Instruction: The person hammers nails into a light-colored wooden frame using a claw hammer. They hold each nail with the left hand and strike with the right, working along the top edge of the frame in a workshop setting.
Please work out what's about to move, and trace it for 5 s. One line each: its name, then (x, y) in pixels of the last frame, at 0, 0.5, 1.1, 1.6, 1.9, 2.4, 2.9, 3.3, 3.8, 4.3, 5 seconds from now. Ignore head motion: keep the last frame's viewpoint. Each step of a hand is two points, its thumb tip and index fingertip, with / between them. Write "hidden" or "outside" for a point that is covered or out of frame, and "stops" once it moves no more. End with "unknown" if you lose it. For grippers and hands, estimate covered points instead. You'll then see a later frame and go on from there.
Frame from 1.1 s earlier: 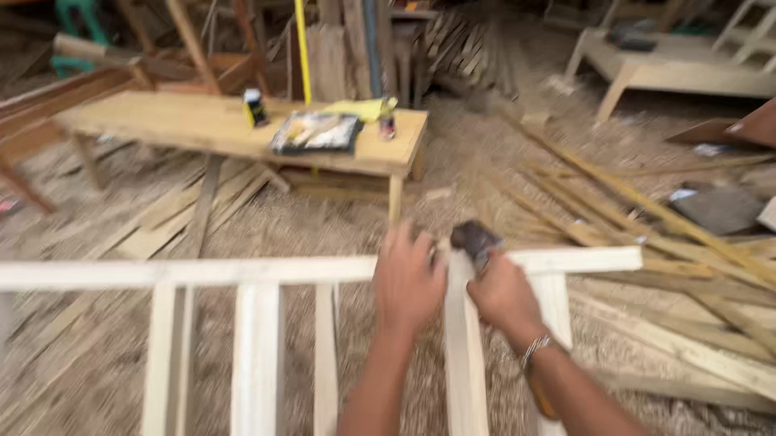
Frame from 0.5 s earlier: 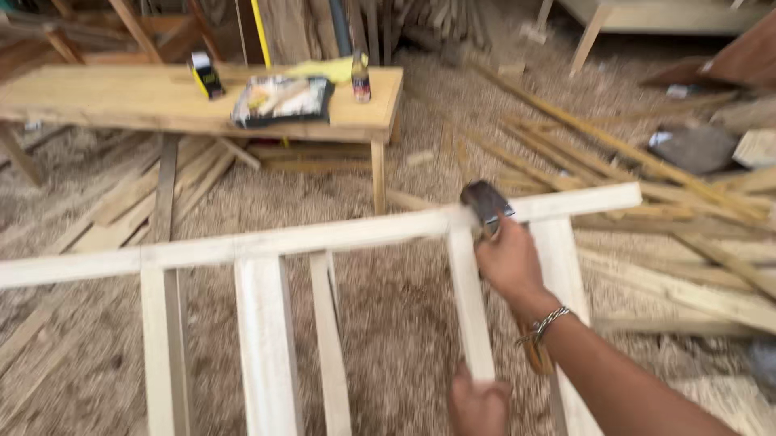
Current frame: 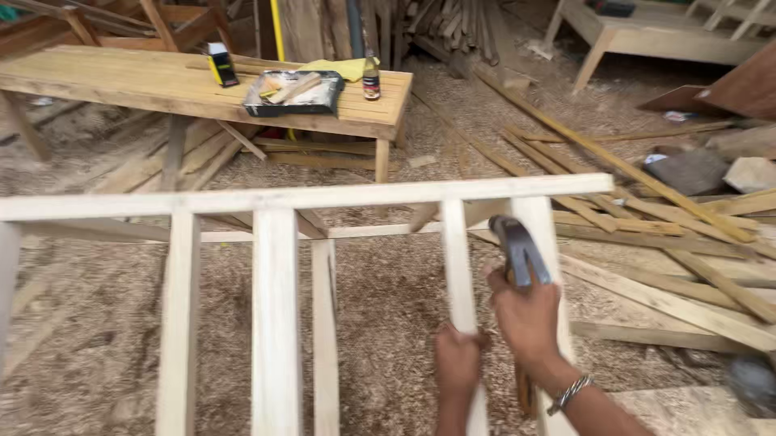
claw hammer with wooden handle: (524, 291) (474, 382) (462, 332) (462, 355) (462, 354) (459, 341) (454, 332) (458, 343) (472, 399) (478, 400) outside
light-colored wooden frame: (309, 309) (322, 291) (338, 300) (342, 300) (339, 302) (338, 316) (338, 318) (337, 326) (335, 331) (330, 346) (322, 366)
left hand: (483, 338)/(472, 327) (456, 280)/(449, 280) (457, 277)/(451, 281) (457, 289)/(439, 294) (457, 299)/(436, 307) (444, 312)/(435, 328) (435, 319)/(429, 330) (341, 347)/(310, 319) (319, 401)/(267, 403) (319, 394)/(285, 407) (322, 404)/(287, 407)
right hand: (488, 272)/(492, 268) (462, 371)/(486, 364) (457, 335)/(471, 336) (458, 357)/(468, 352) (459, 356)/(473, 350) (454, 335)/(463, 343) (447, 325)/(460, 336) (438, 343)/(464, 345) (440, 394)/(462, 390) (443, 385)/(464, 391) (447, 435)/outside

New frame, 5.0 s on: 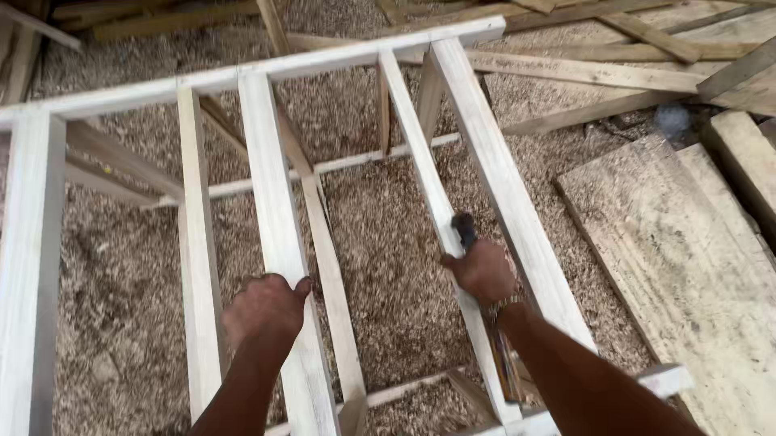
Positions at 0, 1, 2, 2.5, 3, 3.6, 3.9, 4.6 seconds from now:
claw hammer with wooden handle: (480, 276) (622, 85) outside outside outside outside outside outside
light-colored wooden frame: (297, 248) (289, 223) stops
small metal nails: hidden hidden hidden hidden (340, 55) (365, 77) (355, 72) (378, 101)
left hand: (314, 281)/(277, 298) (473, 128)/(462, 135) (325, 40)/(323, 42) (304, 56)/(303, 56) (341, 53)/(330, 54) (366, 73)/(356, 81) (358, 71)/(350, 81) (384, 95)/(376, 106)
right hand: (442, 259)/(465, 268) (604, 100)/(593, 92) (385, 2)/(375, 1) outside/(357, 5) outside/(348, 6) (371, 18)/(348, 32) (349, 7)/(327, 24) (340, 16)/(327, 40)

